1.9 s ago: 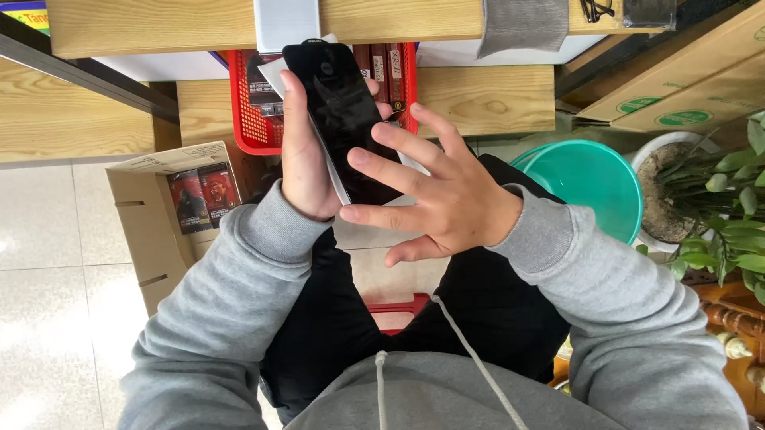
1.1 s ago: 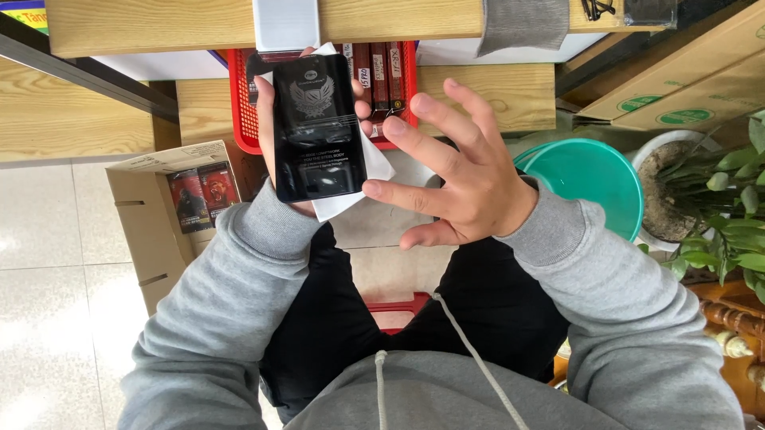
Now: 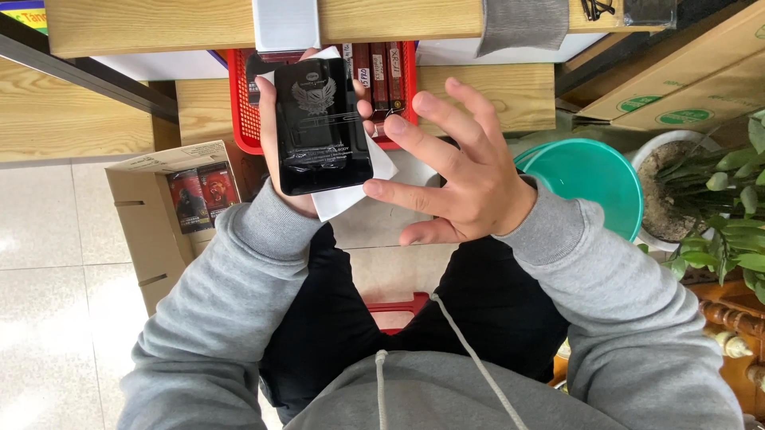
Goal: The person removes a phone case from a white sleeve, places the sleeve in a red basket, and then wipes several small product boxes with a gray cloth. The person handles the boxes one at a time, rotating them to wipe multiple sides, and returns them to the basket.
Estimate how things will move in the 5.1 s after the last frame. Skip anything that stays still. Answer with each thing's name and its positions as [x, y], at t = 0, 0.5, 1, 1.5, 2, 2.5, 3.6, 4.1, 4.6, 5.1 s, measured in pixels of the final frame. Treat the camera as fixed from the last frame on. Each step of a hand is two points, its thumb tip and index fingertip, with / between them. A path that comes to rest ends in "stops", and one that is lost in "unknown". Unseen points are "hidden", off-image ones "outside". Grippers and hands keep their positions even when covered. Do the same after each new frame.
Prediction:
black screen protector with eagle logo: [322, 127] [340, 124] [394, 150] [398, 151] [412, 139] [433, 147] [466, 118] stops
white protective sleeve: [368, 173] [326, 165] [366, 162] [380, 145] [389, 136] [377, 126] [369, 142] [370, 143] [375, 141] [385, 144]
left hand: [262, 79]/[321, 57] [277, 74]/[315, 41] [367, 129]/[381, 65] [425, 173]/[399, 73] [436, 180]/[384, 66] [424, 167]/[380, 60] [375, 115]/[376, 58] [371, 111]/[380, 58] [368, 106]/[399, 80] [381, 114]/[382, 134]
right hand: [408, 247]/[366, 184] [402, 263]/[353, 210] [417, 216]/[372, 150] [433, 181]/[396, 111] [430, 143]/[401, 71] [475, 106]/[402, 80] [534, 59]/[437, 41] [533, 47]/[443, 36] [533, 51]/[441, 35] [526, 64]/[438, 39]

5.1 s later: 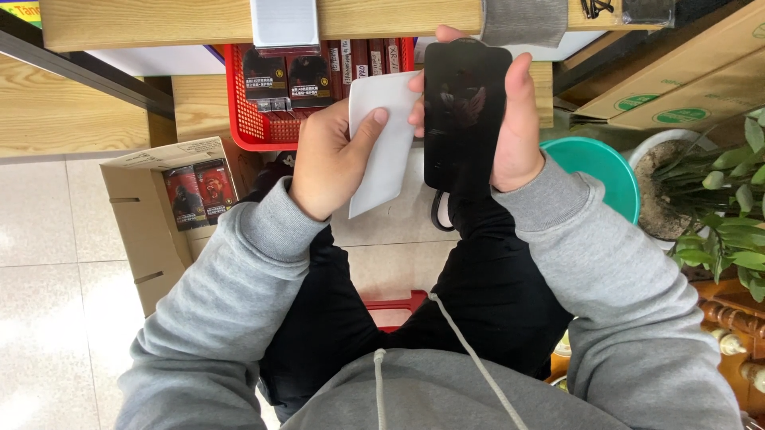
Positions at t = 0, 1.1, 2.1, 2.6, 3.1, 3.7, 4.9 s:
black screen protector with eagle logo: [464, 116] [521, 74] [403, 91] [396, 94] hidden hidden hidden
white protective sleeve: [384, 141] [384, 119] [386, 142] [391, 154] [372, 135] [371, 116] [393, 136]
left hand: [380, 110]/[381, 130] [386, 122]/[373, 127] [401, 131]/[389, 139] [407, 130]/[406, 113] [363, 91]/[370, 85] [326, 66]/[331, 98] [392, 108]/[381, 96]
right hand: [527, 60]/[438, 35] [621, 60]/outside [415, 112]/[418, 52] [405, 125]/[409, 89] [381, 176]/[372, 160] [371, 191]/[359, 192] [464, 49]/[446, 90]

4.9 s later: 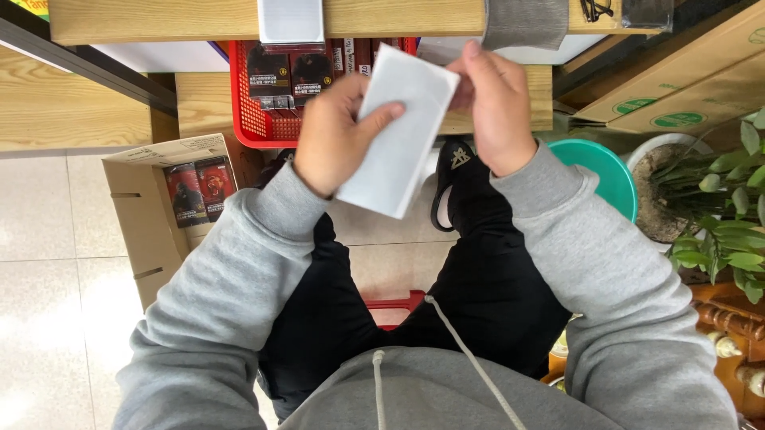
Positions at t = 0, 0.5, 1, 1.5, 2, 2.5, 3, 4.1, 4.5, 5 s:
stack of white sleeves: [290, 19] [290, 19] outside outside outside outside outside outside [412, 55] [403, 74]
right hand: [470, 46]/[451, 86] [414, 93]/[406, 107] [399, 126]/[390, 128] [395, 149]/[388, 134] [397, 156]/[390, 134] [394, 134]/[388, 112] outside [423, 38]/[421, 51] [416, 128]/[395, 132] [400, 145]/[384, 127]

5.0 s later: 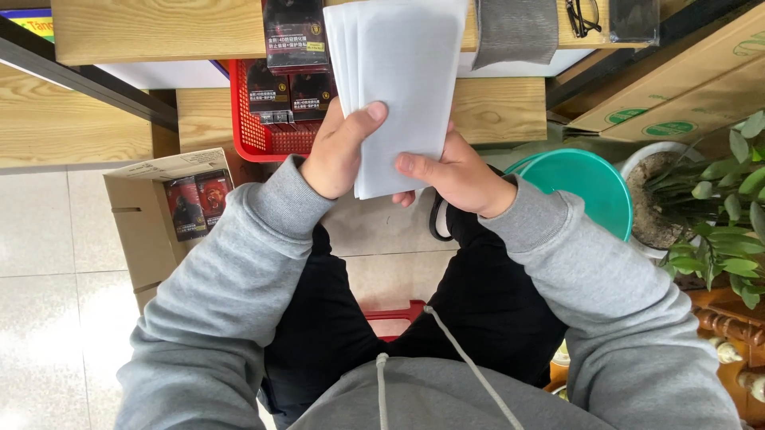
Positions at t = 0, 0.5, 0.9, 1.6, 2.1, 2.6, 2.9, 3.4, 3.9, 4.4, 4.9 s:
stack of white sleeves: [398, 96] [401, 90] [403, 86] [400, 79] [399, 78] [406, 75] [409, 77] [427, 85] [425, 87] [370, 90] [424, 64]
left hand: [383, 105]/[410, 96] [368, 98]/[396, 71] [366, 87]/[394, 74] [332, 68]/[381, 58] [326, 66]/[388, 58] [333, 60]/[369, 45] [337, 64]/[390, 67] [412, 113]/[407, 63] [426, 121]/[390, 47] [430, 116]/[331, 21] [372, 64]/outside
right hand: [397, 159]/[381, 141] [401, 153]/[383, 143] [405, 146]/[384, 136] [407, 137]/[386, 136] [408, 131]/[388, 133] [412, 126]/[393, 144] [409, 130]/[390, 144] [387, 150]/[389, 140] [401, 141]/[397, 149] [390, 140]/[392, 114] [406, 116]/[412, 135]

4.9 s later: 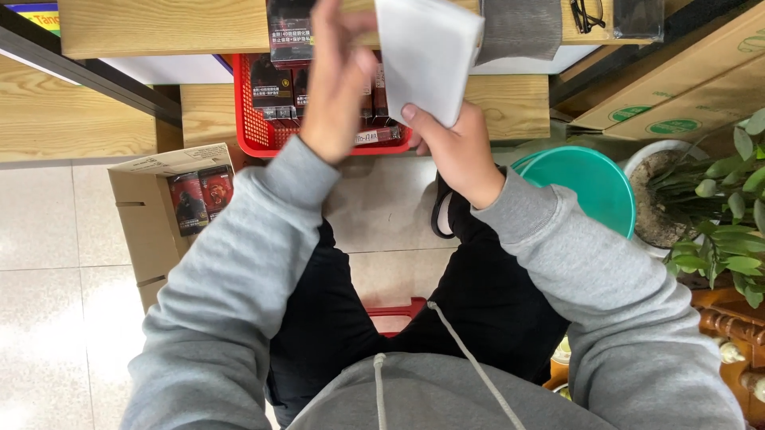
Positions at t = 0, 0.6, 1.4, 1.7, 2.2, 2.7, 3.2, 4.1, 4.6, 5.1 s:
stack of white sleeves: [426, 57] [458, 49] [437, 71] [478, 58] [513, 102] [484, 85] [484, 81] [404, 87] [410, 85] hidden
red and black gorilla box: [293, 26] [322, 15] [379, 114] [373, 94] [393, 119] [394, 118] [391, 128] [392, 116] [403, 142] [408, 170]
left hand: [372, 56]/outside [341, 61]/outside [385, 115]/[379, 32] [357, 101]/[361, 48] [352, 123]/[389, 80] [347, 122]/[395, 79] [358, 130]/[393, 87] [365, 119]/[376, 63] [386, 121]/[373, 79] [375, 120]/[380, 86]
right hand: [407, 110]/[413, 129] [434, 86]/[430, 72] [416, 122]/[411, 95] [435, 102]/[440, 71] [446, 105]/[449, 77] [418, 117]/[424, 96] [417, 117]/[424, 97] [429, 93]/[428, 83] [434, 101]/[437, 69] [450, 113]/[451, 79]

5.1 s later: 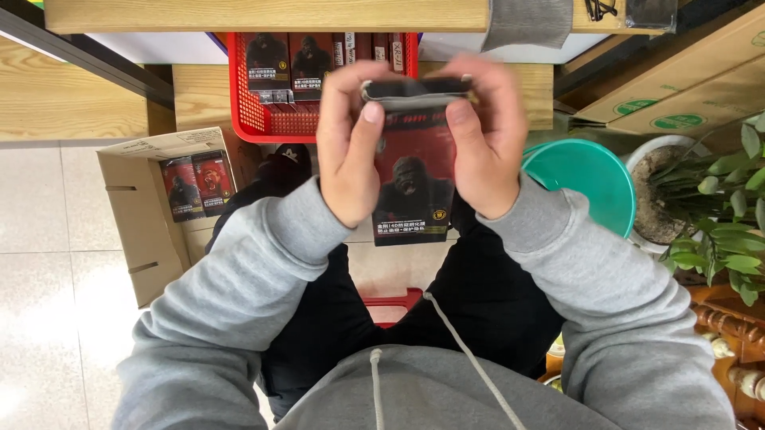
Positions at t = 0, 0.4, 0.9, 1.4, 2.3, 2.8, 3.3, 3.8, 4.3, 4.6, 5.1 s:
red and black gorilla box: [414, 165] [419, 177] [418, 181] [415, 182] [404, 120] [390, 113] [387, 124] [356, 119] [409, 172] [410, 187] [404, 178]
gray cloth: [530, 23] [530, 23] [530, 23] [530, 23] [530, 23] [529, 21] [529, 28] [382, 126] [460, 146] [472, 170] [466, 198]
left hand: [378, 110]/[384, 73] [393, 118]/[403, 105] [380, 125]/[412, 121] [374, 108]/[413, 128] [427, 151]/[377, 34] [421, 125]/[350, 18] [406, 125]/[365, 20] [346, 83]/[368, 88] [420, 188]/[435, 86] [425, 220]/[429, 124] [424, 223]/[437, 117]
right hand: [457, 104]/[459, 67] [463, 116]/[442, 101] [470, 115]/[439, 117] [448, 119]/[434, 124] [478, 29]/[450, 31] [546, 8]/[546, 31] [543, 2]/[559, 2] [373, 181]/[395, 163] [478, 173]/[446, 88] [514, 208]/[443, 136] [508, 244]/[444, 161]

